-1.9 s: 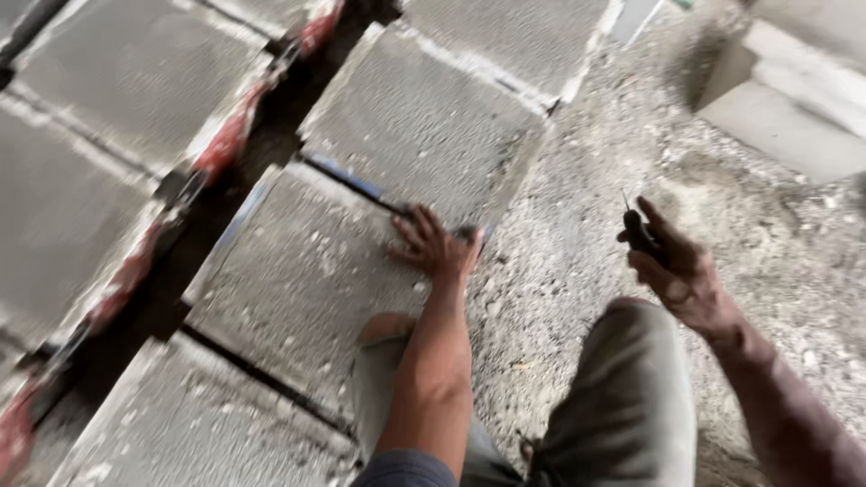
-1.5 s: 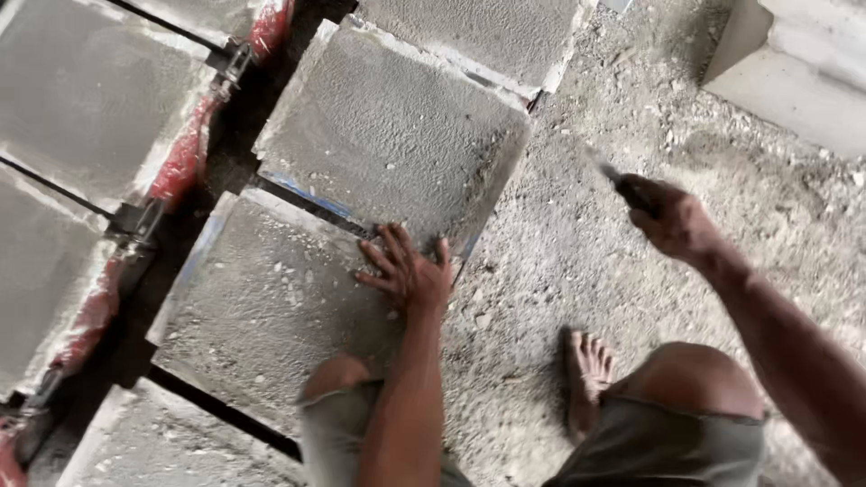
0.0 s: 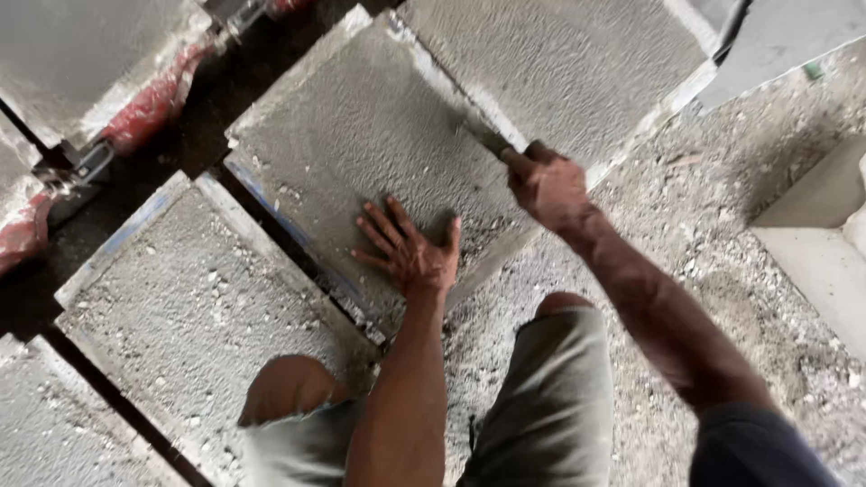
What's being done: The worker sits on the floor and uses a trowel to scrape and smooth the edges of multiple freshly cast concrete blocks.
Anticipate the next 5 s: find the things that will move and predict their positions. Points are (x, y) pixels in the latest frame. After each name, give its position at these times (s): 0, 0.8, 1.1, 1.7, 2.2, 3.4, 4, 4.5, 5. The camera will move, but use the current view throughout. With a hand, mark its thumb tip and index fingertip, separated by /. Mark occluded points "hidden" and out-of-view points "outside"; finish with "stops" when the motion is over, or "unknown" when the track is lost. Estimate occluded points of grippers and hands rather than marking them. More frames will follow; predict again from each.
small metal trowel with dark handle: (501, 147) (417, 44) (454, 92) (395, 29) (409, 1) (594, 152) (452, 67) (415, 17) outside
left hand: (458, 233)/(390, 209) (462, 233)/(392, 209) (462, 233)/(393, 208) (463, 232)/(393, 208) (465, 227)/(393, 208) (454, 234)/(381, 206) (312, 262)/(238, 261) stops
right hand: (512, 186)/(502, 168) (433, 74)/(422, 65) (485, 128)/(472, 114) (404, 55)/(396, 42) (448, 25)/(400, 4) (620, 179)/(593, 160) (457, 86)/(478, 94) (377, 19)/(441, 26) (341, 7)/outside

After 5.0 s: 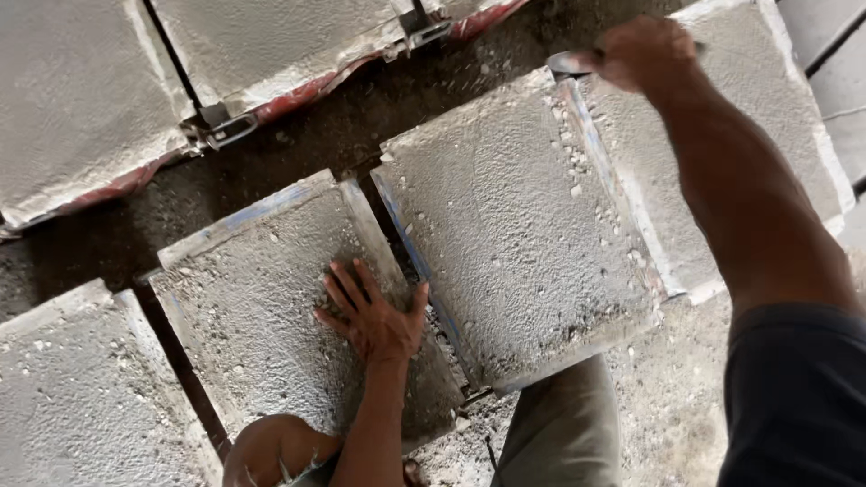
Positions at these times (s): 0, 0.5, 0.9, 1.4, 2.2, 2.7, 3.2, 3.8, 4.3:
small metal trowel with dark handle: (602, 60) (556, 84) (513, 104) (410, 131) (544, 104) (566, 100) (533, 109) (430, 147) (485, 118)
right hand: (559, 72)/(597, 73) (521, 106)/(572, 115) (482, 123)/(540, 124) (395, 149)/(425, 155) (534, 111)/(557, 123) (558, 95)/(575, 90) (510, 124)/(532, 141) (419, 164)/(436, 167) (441, 141)/(493, 144)

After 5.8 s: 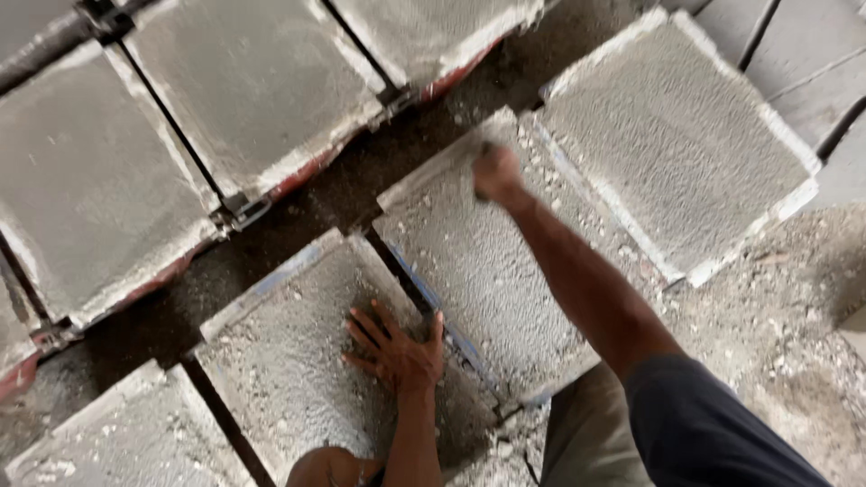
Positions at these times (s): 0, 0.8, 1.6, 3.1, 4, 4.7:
small metal trowel with dark handle: (487, 157) (486, 160) (522, 125) (547, 301) (706, 309) (672, 251)
left hand: (441, 322)/(374, 310) (441, 323)/(374, 308) (439, 322)/(375, 306) (440, 326)/(373, 310) (572, 316)/(508, 289) (573, 315)/(509, 290)
right hand: (484, 163)/(474, 156) (471, 167)/(472, 149) (523, 150)/(514, 115) (541, 313)/(545, 293) (722, 344)/(704, 321) (685, 283)/(663, 262)

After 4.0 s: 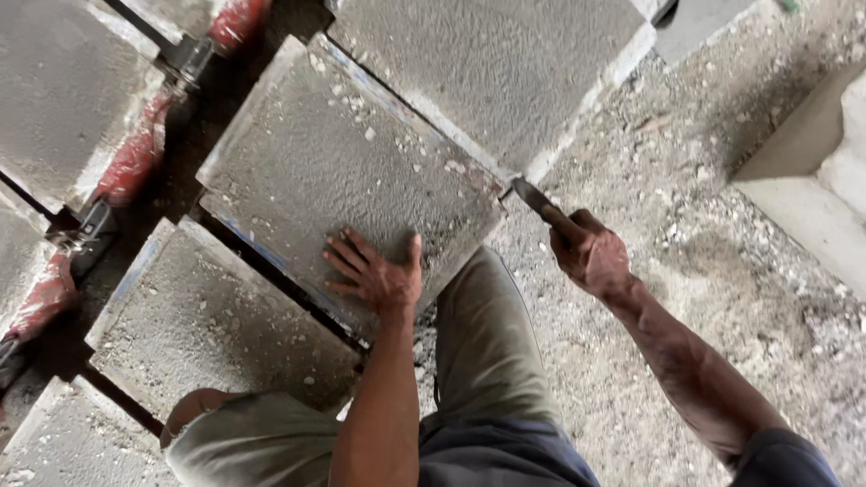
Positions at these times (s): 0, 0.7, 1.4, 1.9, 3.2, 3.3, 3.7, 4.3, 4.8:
small metal trowel with dark handle: (541, 204) (493, 153) (447, 110) (383, 57) (384, 17) (389, 29) (422, 39) (512, 175) (491, 159)
right hand: (560, 237)/(540, 217) (510, 184)/(489, 167) (455, 143)/(438, 129) (385, 85)/(376, 79) (381, 30)/(390, 25) (403, 42)/(392, 40) (428, 63)/(418, 46) (521, 200)/(509, 193) (491, 177)/(475, 165)

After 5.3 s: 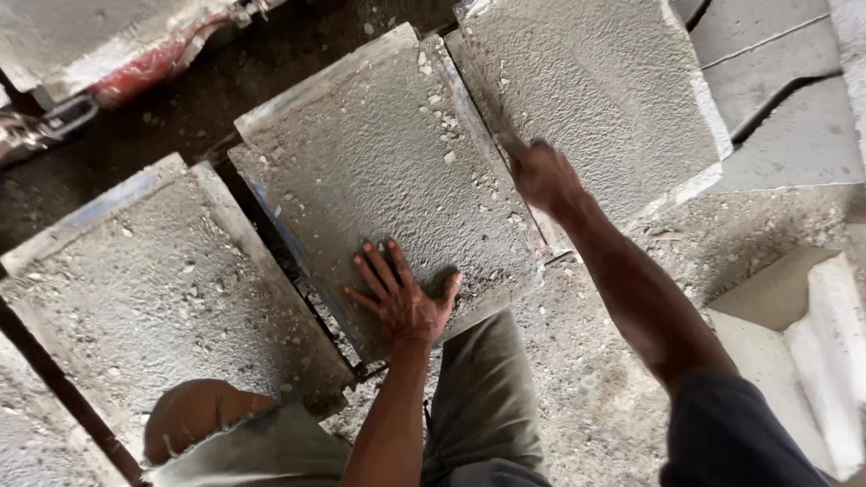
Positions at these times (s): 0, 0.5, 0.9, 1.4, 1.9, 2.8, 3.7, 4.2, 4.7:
small metal trowel with dark handle: (514, 149) (497, 104) (492, 96) (507, 46) (542, 140) (706, 255) (722, 183) (700, 191) (673, 223)
left hand: (460, 281)/(392, 246) (459, 281)/(392, 247) (460, 281)/(389, 247) (463, 278)/(393, 246) (458, 276)/(390, 246) (464, 274)/(401, 229) (489, 297)/(432, 211) stops
right hand: (509, 172)/(500, 156) (485, 129)/(483, 124) (490, 101)/(475, 103) (500, 63)/(492, 48) (534, 155)/(520, 146) (713, 245)/(691, 254) (712, 198)/(707, 204) (694, 192)/(686, 208) (669, 228)/(666, 235)

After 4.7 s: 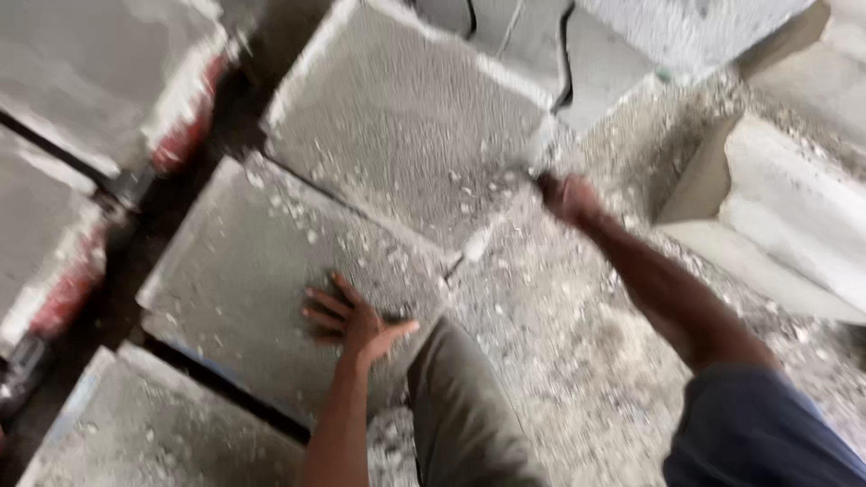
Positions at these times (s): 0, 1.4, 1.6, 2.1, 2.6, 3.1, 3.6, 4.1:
small metal trowel with dark handle: (545, 183) (494, 270) (517, 309) (517, 337) (600, 214) (578, 121) (577, 117) (523, 77)
left hand: (421, 332)/(337, 287) (419, 325)/(337, 279) (422, 328)/(336, 278) (421, 329)/(334, 275) (451, 253)/(394, 218) (444, 179)/(380, 166) (445, 180)/(383, 168) (435, 166)/(370, 155)
right hand: (542, 189)/(549, 195) (495, 286)/(500, 285) (507, 305)/(508, 311) (510, 363)/(519, 323) (604, 240)/(601, 220) (589, 154)/(581, 142) (586, 134)/(570, 128) (539, 103)/(527, 94)

